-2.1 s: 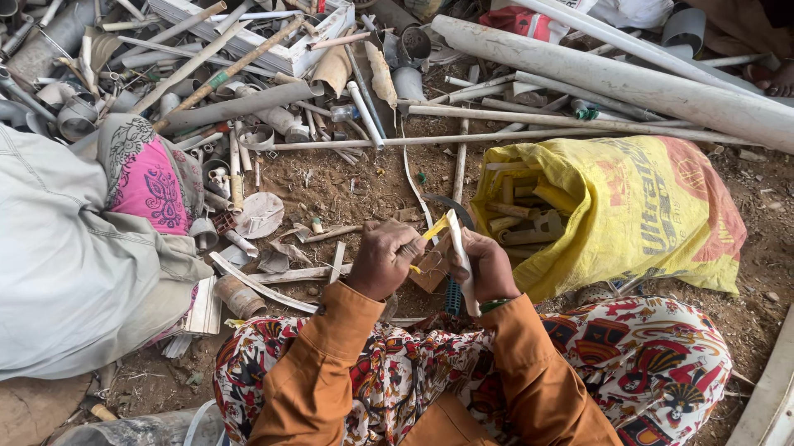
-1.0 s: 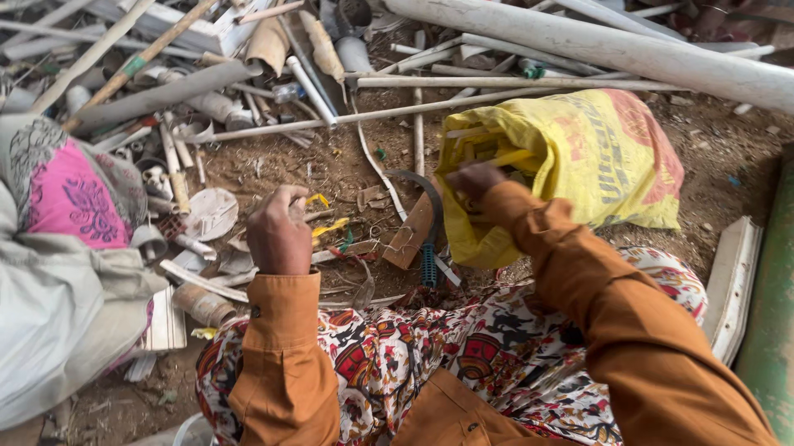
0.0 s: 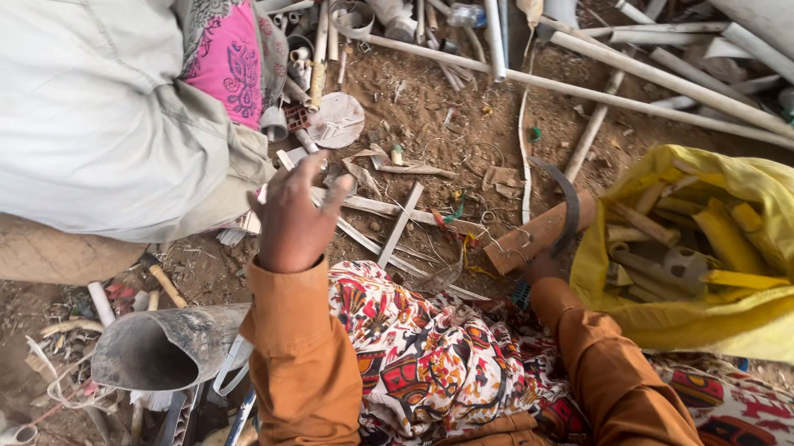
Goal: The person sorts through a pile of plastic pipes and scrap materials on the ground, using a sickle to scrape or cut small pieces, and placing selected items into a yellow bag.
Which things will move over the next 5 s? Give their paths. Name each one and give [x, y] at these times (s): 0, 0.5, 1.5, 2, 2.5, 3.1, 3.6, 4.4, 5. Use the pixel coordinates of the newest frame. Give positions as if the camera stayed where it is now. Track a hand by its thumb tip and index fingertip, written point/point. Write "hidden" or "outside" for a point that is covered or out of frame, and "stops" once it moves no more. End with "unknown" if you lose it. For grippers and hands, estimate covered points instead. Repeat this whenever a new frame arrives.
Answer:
short white pipe piece with green wrapping: [397, 155] [397, 155] [470, 139] [529, 148] [548, 162] [547, 156] [565, 164] [602, 162] [587, 154]
left hand: [350, 179]/[323, 154] [376, 170]/[367, 161] [473, 149]/[471, 132] [517, 161]/[525, 131] [530, 169]/[540, 138] [545, 172]/[535, 122] [545, 170]/[539, 122] [595, 185]/[577, 157] [571, 173]/[549, 146]
right hand: [514, 264]/[538, 249] [498, 264]/[508, 258] [496, 166]/[499, 130] [554, 143]/[554, 134] [563, 173]/[562, 156] [556, 163]/[565, 152] [576, 164]/[585, 167] [608, 148]/[598, 112] [614, 153]/[603, 113]

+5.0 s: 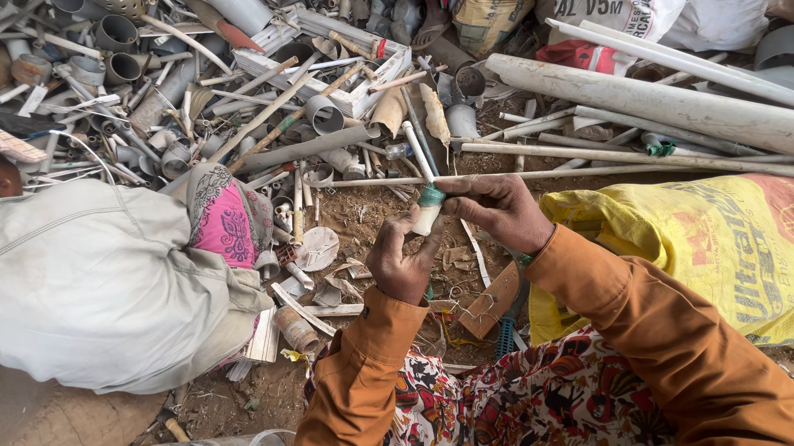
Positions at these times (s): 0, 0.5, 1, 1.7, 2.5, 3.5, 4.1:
short white pipe piece with green wrapping: [427, 209] [428, 214] [428, 207] [435, 210] [391, 199] [443, 208] [444, 208]
left hand: [440, 224]/[417, 212] [441, 225]/[419, 223] [439, 221]/[419, 209] [445, 224]/[426, 214] [390, 205]/[388, 202] [453, 220]/[432, 214] [449, 216]/[438, 213]
right hand: [454, 206]/[438, 187] [453, 204]/[436, 186] [448, 203]/[440, 199] [456, 207]/[459, 202] [547, 204]/[559, 174] [468, 213]/[460, 191] [482, 196]/[481, 200]

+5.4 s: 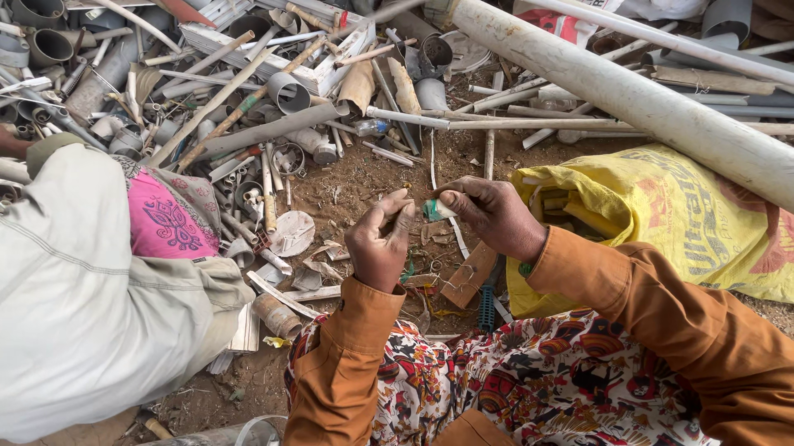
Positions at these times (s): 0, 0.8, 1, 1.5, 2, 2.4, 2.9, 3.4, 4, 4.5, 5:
short white pipe piece with green wrapping: [440, 209] [441, 224] [443, 224] [441, 223] [448, 233] [453, 223] [449, 218] [458, 231] [467, 242] [467, 237] [460, 236]
left hand: [410, 207]/[403, 193] [435, 231]/[432, 220] [433, 229]/[428, 225] [436, 231]/[431, 232] [388, 198]/[384, 198] [446, 230]/[442, 222] [438, 223]/[433, 219] [437, 227]/[432, 227] [454, 257]/[456, 250] [461, 254]/[449, 243] [444, 243]/[438, 230]
right hand: [444, 198]/[438, 198] [448, 224]/[440, 209] [445, 221]/[444, 209] [443, 227]/[443, 215] [444, 232]/[448, 225] [456, 222]/[455, 211] [453, 228]/[451, 216] [466, 227]/[462, 221] [452, 207]/[455, 237] [461, 191]/[455, 221] [466, 191]/[462, 212]

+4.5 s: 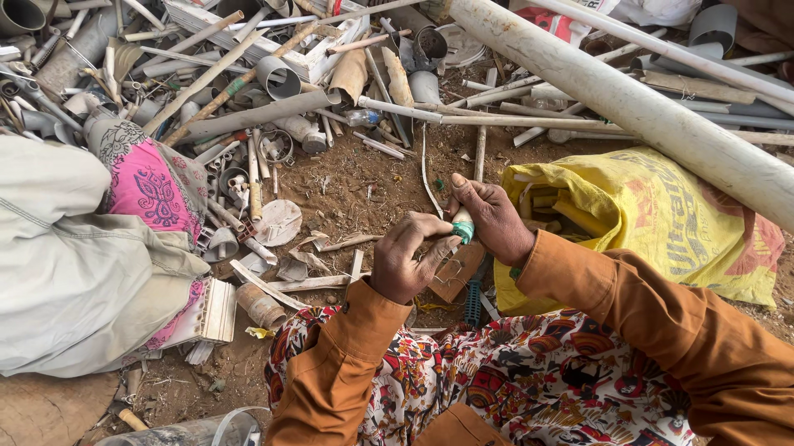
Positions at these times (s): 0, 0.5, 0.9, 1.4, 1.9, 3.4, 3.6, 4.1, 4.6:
short white pipe piece with green wrapping: [463, 225] [456, 222] [453, 217] [451, 211] [448, 215] [425, 226] [429, 230] [431, 238] [429, 230]
left hand: [456, 240]/[445, 229] [440, 228]/[435, 215] [391, 211]/[400, 206] [421, 218]/[419, 211] [427, 226]/[416, 222] [431, 232]/[422, 205] [433, 231]/[425, 209] [430, 238]/[428, 213] [428, 237]/[421, 217]
right hand: [458, 181]/[450, 210] [464, 178]/[458, 200] [467, 202]/[466, 201] [446, 230]/[440, 189] [444, 246]/[445, 199] [437, 240]/[440, 220] [440, 236]/[438, 217] [473, 179]/[469, 184] [438, 222]/[440, 219]

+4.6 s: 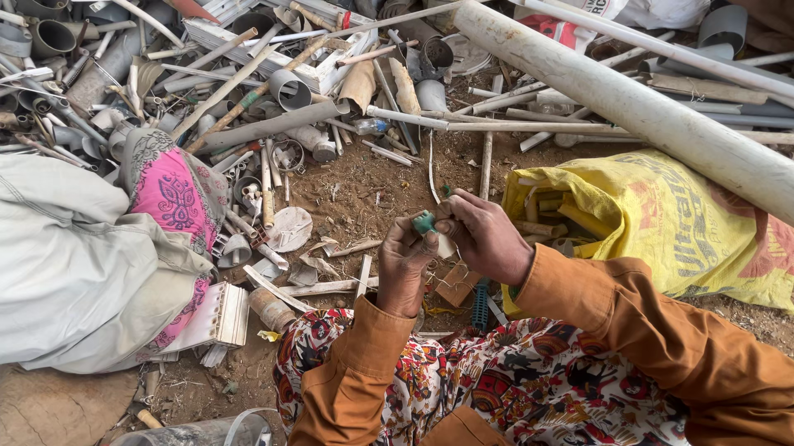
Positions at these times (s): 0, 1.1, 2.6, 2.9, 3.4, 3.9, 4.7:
short white pipe piece with green wrapping: [433, 233] [426, 235] [427, 243] [426, 242] [420, 240] [393, 222] [372, 232]
left hand: [432, 240]/[425, 221] [428, 237]/[420, 220] [422, 236]/[428, 223] [417, 234]/[427, 225] [420, 226]/[429, 216] [395, 213]/[403, 219] [373, 230]/[372, 233]
right hand: [440, 224]/[443, 221] [439, 236]/[439, 220] [441, 241]/[441, 228] [442, 239]/[442, 228] [439, 237]/[433, 225] [405, 213]/[410, 218] [382, 229]/[384, 234]

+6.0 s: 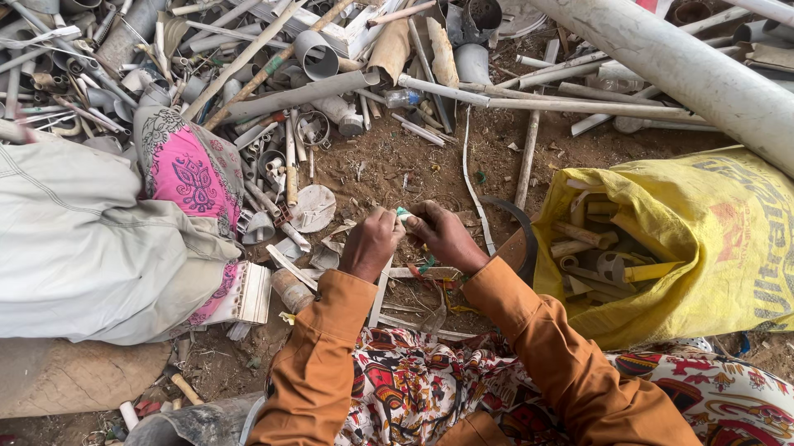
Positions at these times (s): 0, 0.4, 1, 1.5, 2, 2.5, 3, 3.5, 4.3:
short white pipe piece with green wrapping: [402, 218] [406, 210] [441, 222] [458, 213] [477, 202] [492, 194] [506, 186] [488, 195] [459, 208]
left hand: [401, 224]/[393, 220] [395, 212]/[390, 213] [434, 237]/[433, 240] [451, 247]/[447, 233] [467, 237]/[460, 224] [465, 234]/[463, 227] [452, 255]/[462, 260] [452, 210]/[447, 206] [446, 212]/[457, 216]
right hand: [408, 220]/[411, 216] [412, 216]/[414, 205] [443, 189]/[439, 205] [442, 194]/[434, 214] [487, 163]/[470, 182] [462, 180]/[450, 204] [523, 145]/[505, 158] [457, 195]/[467, 194] [467, 181]/[468, 189]

